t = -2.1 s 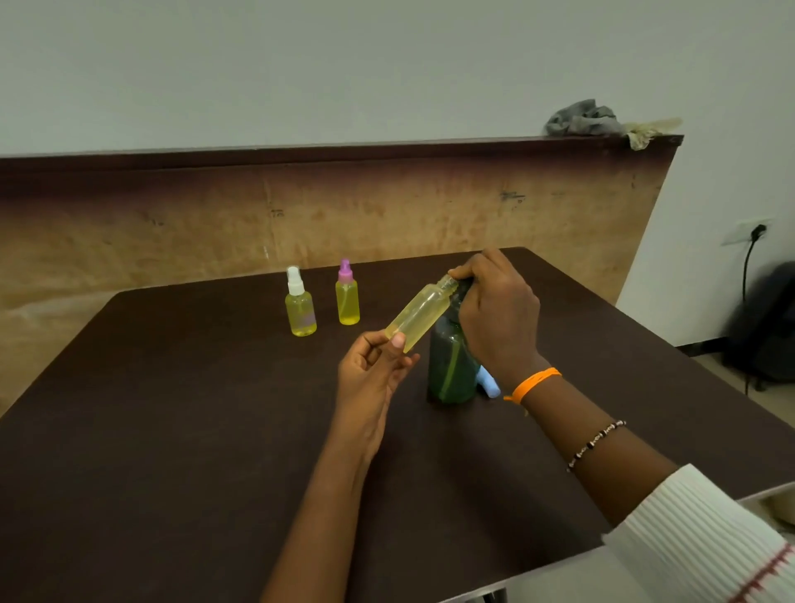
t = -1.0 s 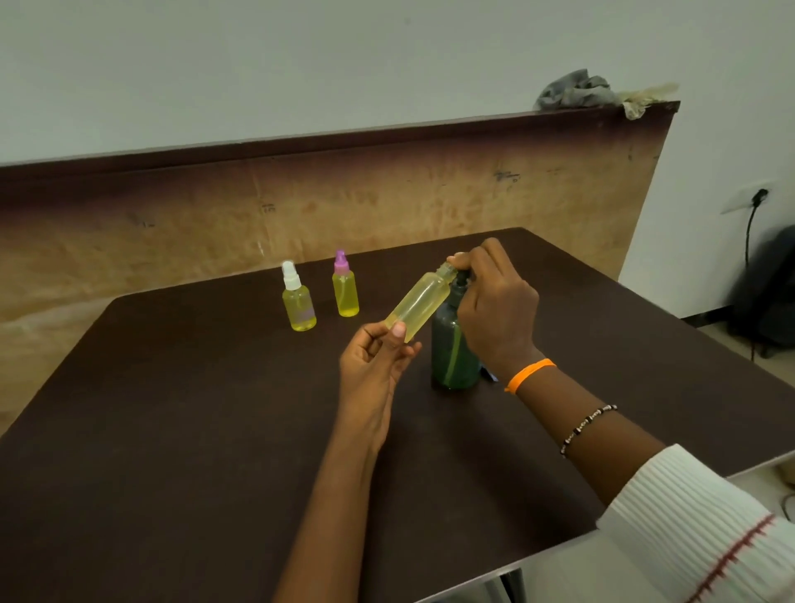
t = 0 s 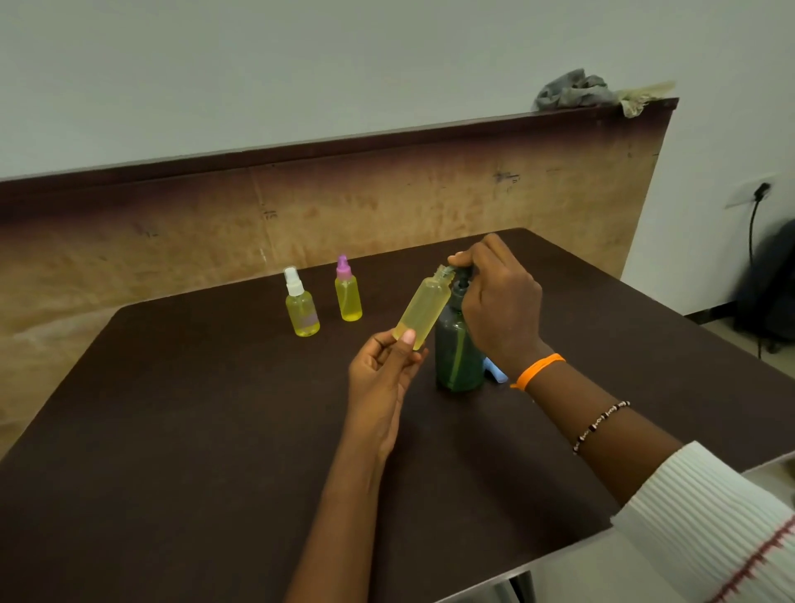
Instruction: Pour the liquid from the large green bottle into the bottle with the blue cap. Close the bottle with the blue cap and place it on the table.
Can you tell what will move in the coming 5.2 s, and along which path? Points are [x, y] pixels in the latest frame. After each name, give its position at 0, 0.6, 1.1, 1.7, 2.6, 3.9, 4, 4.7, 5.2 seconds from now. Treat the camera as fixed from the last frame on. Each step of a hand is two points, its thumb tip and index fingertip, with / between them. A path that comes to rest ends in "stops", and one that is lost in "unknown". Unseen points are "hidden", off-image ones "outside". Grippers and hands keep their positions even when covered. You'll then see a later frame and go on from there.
small clear bottle of yellow liquid (takes the blue cap): [425, 308] [425, 312] [403, 311] [386, 307] [395, 309] [405, 310] [407, 308] [402, 306] [405, 321]
blue spray cap with dip tube: [496, 370] [496, 370] [496, 370] [502, 366] [484, 197] [418, 262] [417, 259] [417, 260] [415, 276]
left hand: [411, 334]/[412, 328] [410, 338]/[414, 333] [390, 337]/[406, 330] [374, 332]/[394, 326] [379, 331]/[395, 324] [384, 332]/[402, 326] [383, 330]/[404, 326] [378, 328]/[401, 322] [381, 328]/[418, 338]
right hand: [478, 262]/[454, 263] [472, 268]/[456, 267] [490, 277]/[465, 239] [495, 370]/[494, 362] [476, 209]/[463, 197] [391, 265]/[442, 263] [381, 252]/[430, 255] [395, 263]/[434, 267] [415, 288]/[407, 288]

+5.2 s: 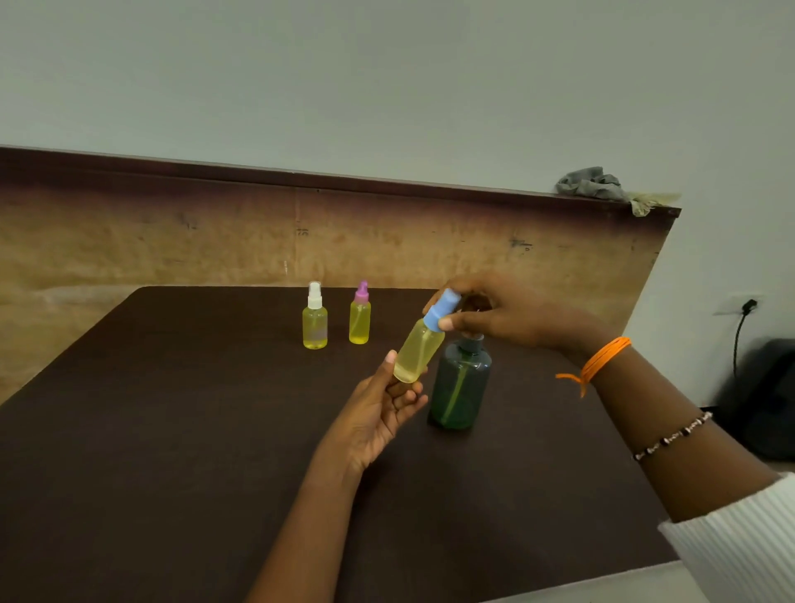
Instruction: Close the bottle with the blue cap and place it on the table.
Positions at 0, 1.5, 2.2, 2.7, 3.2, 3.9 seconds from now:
small clear bottle of yellow liquid (takes the blue cap): [419, 349] [285, 335] [250, 326] stops
blue spray cap with dip tube: [442, 310] [299, 297] [248, 295] stops
small spray bottle with pink cap: [360, 315] [360, 315] [360, 315] [360, 315] [360, 313] [344, 318]
left hand: [394, 353]/[425, 368] [252, 355]/[255, 343] [226, 361]/[231, 341] [238, 356]/[243, 338] [244, 356]/[249, 336] [260, 355]/[269, 338]
right hand: [436, 322]/[429, 320] [273, 331]/[284, 324] [244, 320]/[267, 304] [297, 333]/[318, 320] [350, 324]/[377, 310] [330, 377]/[353, 347]

